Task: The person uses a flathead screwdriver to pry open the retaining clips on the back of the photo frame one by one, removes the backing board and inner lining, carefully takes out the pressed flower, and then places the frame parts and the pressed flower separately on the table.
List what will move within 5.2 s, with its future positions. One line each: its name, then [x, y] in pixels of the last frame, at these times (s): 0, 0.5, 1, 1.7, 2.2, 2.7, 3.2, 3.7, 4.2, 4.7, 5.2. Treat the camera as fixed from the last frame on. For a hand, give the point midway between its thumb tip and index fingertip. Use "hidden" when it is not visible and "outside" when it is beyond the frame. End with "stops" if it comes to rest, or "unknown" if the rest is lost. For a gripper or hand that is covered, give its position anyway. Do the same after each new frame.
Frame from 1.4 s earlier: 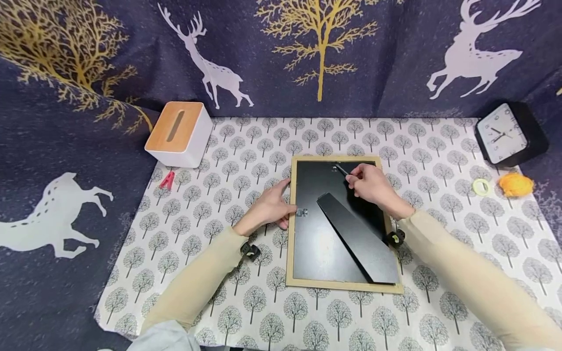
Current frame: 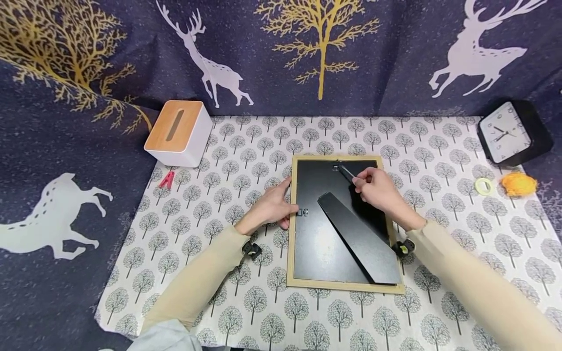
yellow-handled flathead screwdriver: [357, 179] [394, 192] [460, 210] [516, 242] [513, 254] stops
right hand: [355, 181] [386, 193] [452, 209] [518, 236] [514, 241] unknown

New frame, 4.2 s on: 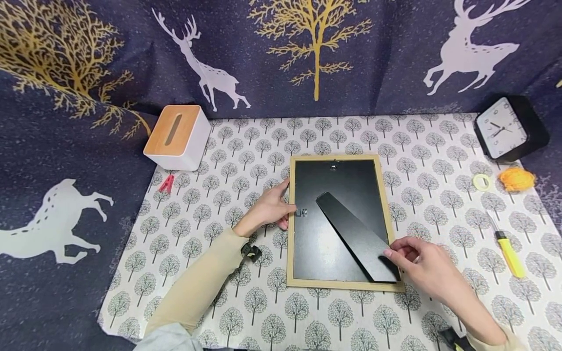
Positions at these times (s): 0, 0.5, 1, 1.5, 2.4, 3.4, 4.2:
black backing board with stand: [341, 219] [340, 220] [341, 220] [340, 218] [345, 210] [412, 178] [438, 165]
right hand: [388, 252] [387, 261] [388, 262] [389, 260] [396, 258] [465, 224] [500, 190]

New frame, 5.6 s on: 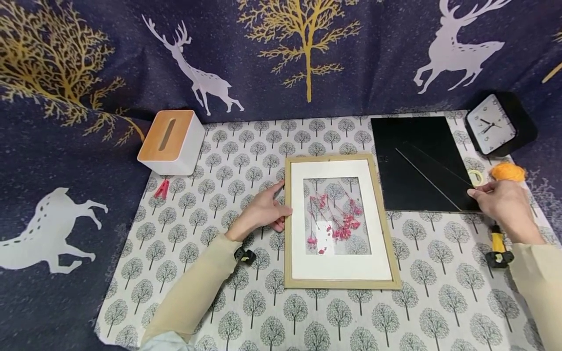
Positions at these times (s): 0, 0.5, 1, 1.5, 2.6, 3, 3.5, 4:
small pink pressed flower sprig: [355, 208] [355, 208] [355, 208] [355, 208] [355, 208] [355, 208] [347, 211] [340, 215]
right hand: [480, 193] [478, 192] [473, 191] [472, 191] [392, 184] [350, 200] [344, 209] [341, 211]

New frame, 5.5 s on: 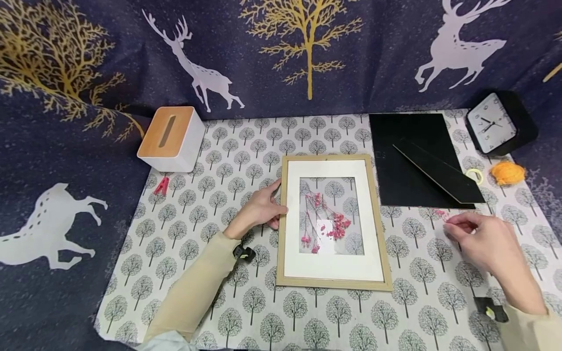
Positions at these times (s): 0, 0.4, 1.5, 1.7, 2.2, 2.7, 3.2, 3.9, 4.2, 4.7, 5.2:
small pink pressed flower sprig: [443, 216] [453, 228] stops
dense pink pressed flower sprig: [341, 221] [341, 221] [341, 221] [341, 221] [340, 222] [340, 223] [343, 214] [392, 207] [435, 209] [435, 220] [437, 220]
right hand: [446, 226] [457, 235] [377, 201] [353, 201] [328, 214] [328, 211] [342, 199] [405, 208] [434, 224] [441, 238] [445, 237]

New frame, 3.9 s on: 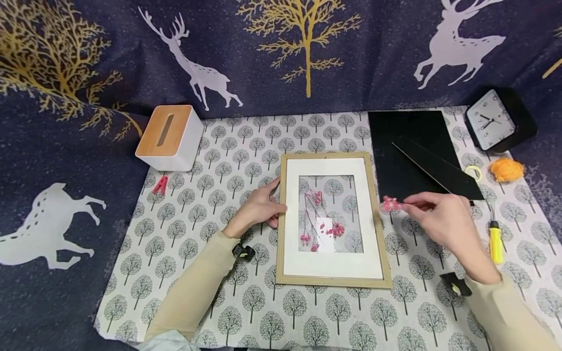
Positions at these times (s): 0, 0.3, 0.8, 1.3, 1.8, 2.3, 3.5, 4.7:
dense pink pressed flower sprig: [391, 205] [434, 206] [434, 218] stops
pink pressed flower sprig: [336, 230] [336, 230] [336, 230] [336, 230] [336, 230] [336, 230] [336, 230] [352, 211]
right hand: [404, 206] [433, 222] [440, 236] [444, 235] [394, 210] [332, 220] [331, 220] [364, 220]

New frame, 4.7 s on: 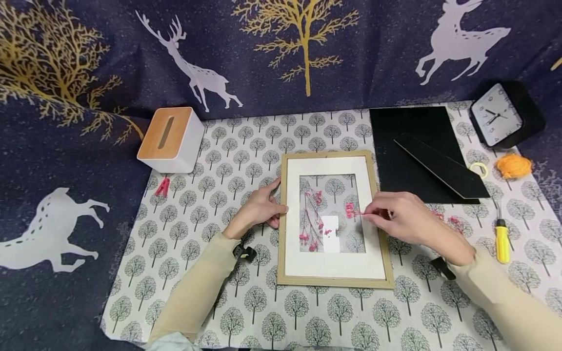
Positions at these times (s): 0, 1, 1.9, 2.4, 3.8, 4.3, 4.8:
pink pressed flower sprig: [353, 211] [418, 215] [414, 212] hidden hidden hidden hidden
tiny pink pressed flower sprig: [318, 197] [318, 197] [318, 197] [318, 197] [329, 190] [374, 195] [413, 209]
right hand: [365, 220] [430, 234] [410, 213] [338, 189] [333, 193] [378, 202] [414, 217]

